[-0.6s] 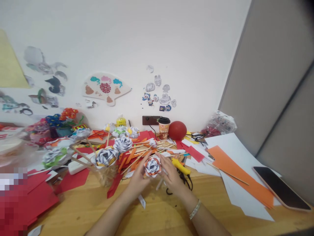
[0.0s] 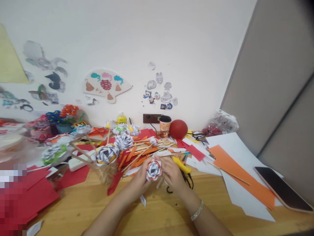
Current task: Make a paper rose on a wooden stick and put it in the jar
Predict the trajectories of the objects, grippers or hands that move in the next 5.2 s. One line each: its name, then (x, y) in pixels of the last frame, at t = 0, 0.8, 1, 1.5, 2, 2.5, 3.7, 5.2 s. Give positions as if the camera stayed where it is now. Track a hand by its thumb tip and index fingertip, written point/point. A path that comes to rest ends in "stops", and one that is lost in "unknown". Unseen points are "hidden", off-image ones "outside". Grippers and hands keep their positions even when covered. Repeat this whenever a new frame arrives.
white and orange paper rose: (154, 170) (153, 157) (152, 157) (152, 159) (153, 161) (155, 162) (155, 160) (159, 165)
left hand: (154, 177)/(156, 160) (147, 159)/(151, 152) (149, 161)/(154, 156) (153, 161)/(156, 160) (155, 163)/(157, 161) (157, 164)/(159, 163) (151, 160)/(156, 159) (153, 166)/(156, 153)
right hand: (160, 172)/(154, 158) (162, 168)/(158, 160) (161, 169)/(155, 162) (161, 169)/(156, 161) (161, 168)/(157, 163) (163, 165)/(160, 166) (164, 166)/(161, 163) (167, 160)/(165, 161)

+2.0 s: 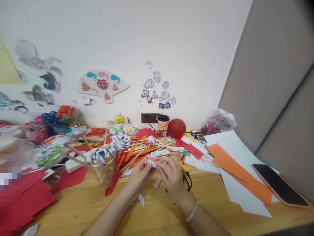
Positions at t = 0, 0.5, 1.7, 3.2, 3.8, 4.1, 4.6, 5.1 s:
white and orange paper rose: (151, 161) (153, 162) (153, 160) (157, 165) stops
left hand: (153, 162)/(155, 161) (155, 163)/(158, 163) (149, 160)/(154, 159) (151, 165)/(154, 153) stops
right hand: (159, 168)/(155, 163) (161, 164)/(158, 166) (162, 166)/(159, 163) (165, 160)/(163, 161) (166, 160)/(164, 162) (166, 160)/(164, 164) (165, 160)/(163, 161) (166, 160)/(162, 158)

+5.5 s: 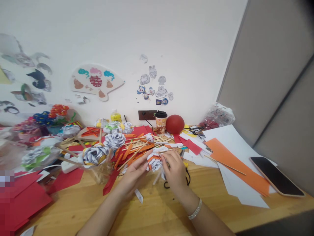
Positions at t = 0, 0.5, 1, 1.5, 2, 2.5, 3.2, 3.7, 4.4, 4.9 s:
white and orange paper rose: (155, 162) (154, 163) (153, 165) (153, 166) (153, 166) (153, 167) (150, 166) (148, 170) (149, 173) (148, 174)
left hand: (148, 164)/(151, 151) (147, 163)/(151, 151) (147, 164)/(152, 153) (147, 165)/(153, 153) (147, 163)/(153, 153) (149, 165)/(154, 155) (146, 159)/(152, 154) (146, 161)/(152, 159) (147, 163)/(151, 165) (147, 162)/(151, 166)
right hand: (164, 158)/(159, 157) (163, 158)/(160, 160) (163, 160)/(159, 160) (162, 161)/(157, 162) (161, 159)/(159, 161) (159, 160)/(157, 161) (157, 160)/(155, 162) (155, 162)/(154, 163) (154, 164)/(152, 164) (154, 164)/(154, 167)

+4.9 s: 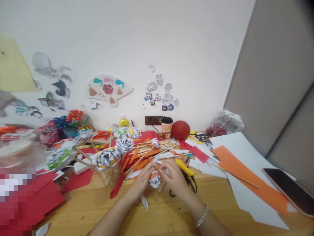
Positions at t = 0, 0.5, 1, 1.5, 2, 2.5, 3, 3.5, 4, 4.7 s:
left hand: (154, 167)/(157, 171) (154, 168)/(158, 170) (153, 167)/(156, 171) (153, 168)/(156, 170) (154, 167)/(156, 170) (155, 171)/(160, 170) (155, 174)/(162, 173) unknown

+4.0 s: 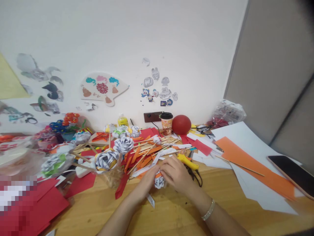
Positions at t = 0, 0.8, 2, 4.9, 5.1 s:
white and orange paper rose: (159, 180) (160, 171) (160, 174) stops
left hand: (158, 172)/(166, 167) (159, 163)/(166, 163) (156, 165)/(163, 164) (155, 162)/(161, 164) unknown
right hand: (163, 171)/(160, 172) (167, 163)/(166, 167) (164, 164)/(165, 169) stops

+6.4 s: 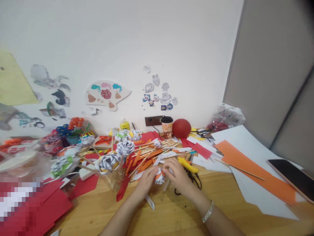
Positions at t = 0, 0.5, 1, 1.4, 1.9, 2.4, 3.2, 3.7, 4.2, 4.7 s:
white and orange paper rose: (159, 177) (159, 175) (159, 175) (158, 175) (160, 172) (160, 175) (156, 178) (156, 182) stops
left hand: (158, 169)/(162, 171) (156, 168)/(162, 170) (155, 167)/(162, 167) (155, 167)/(161, 169) (156, 166)/(163, 163) (157, 168)/(164, 168) (155, 164)/(158, 171) (157, 169)/(160, 173) (157, 175)/(160, 173) (157, 178)/(161, 174)

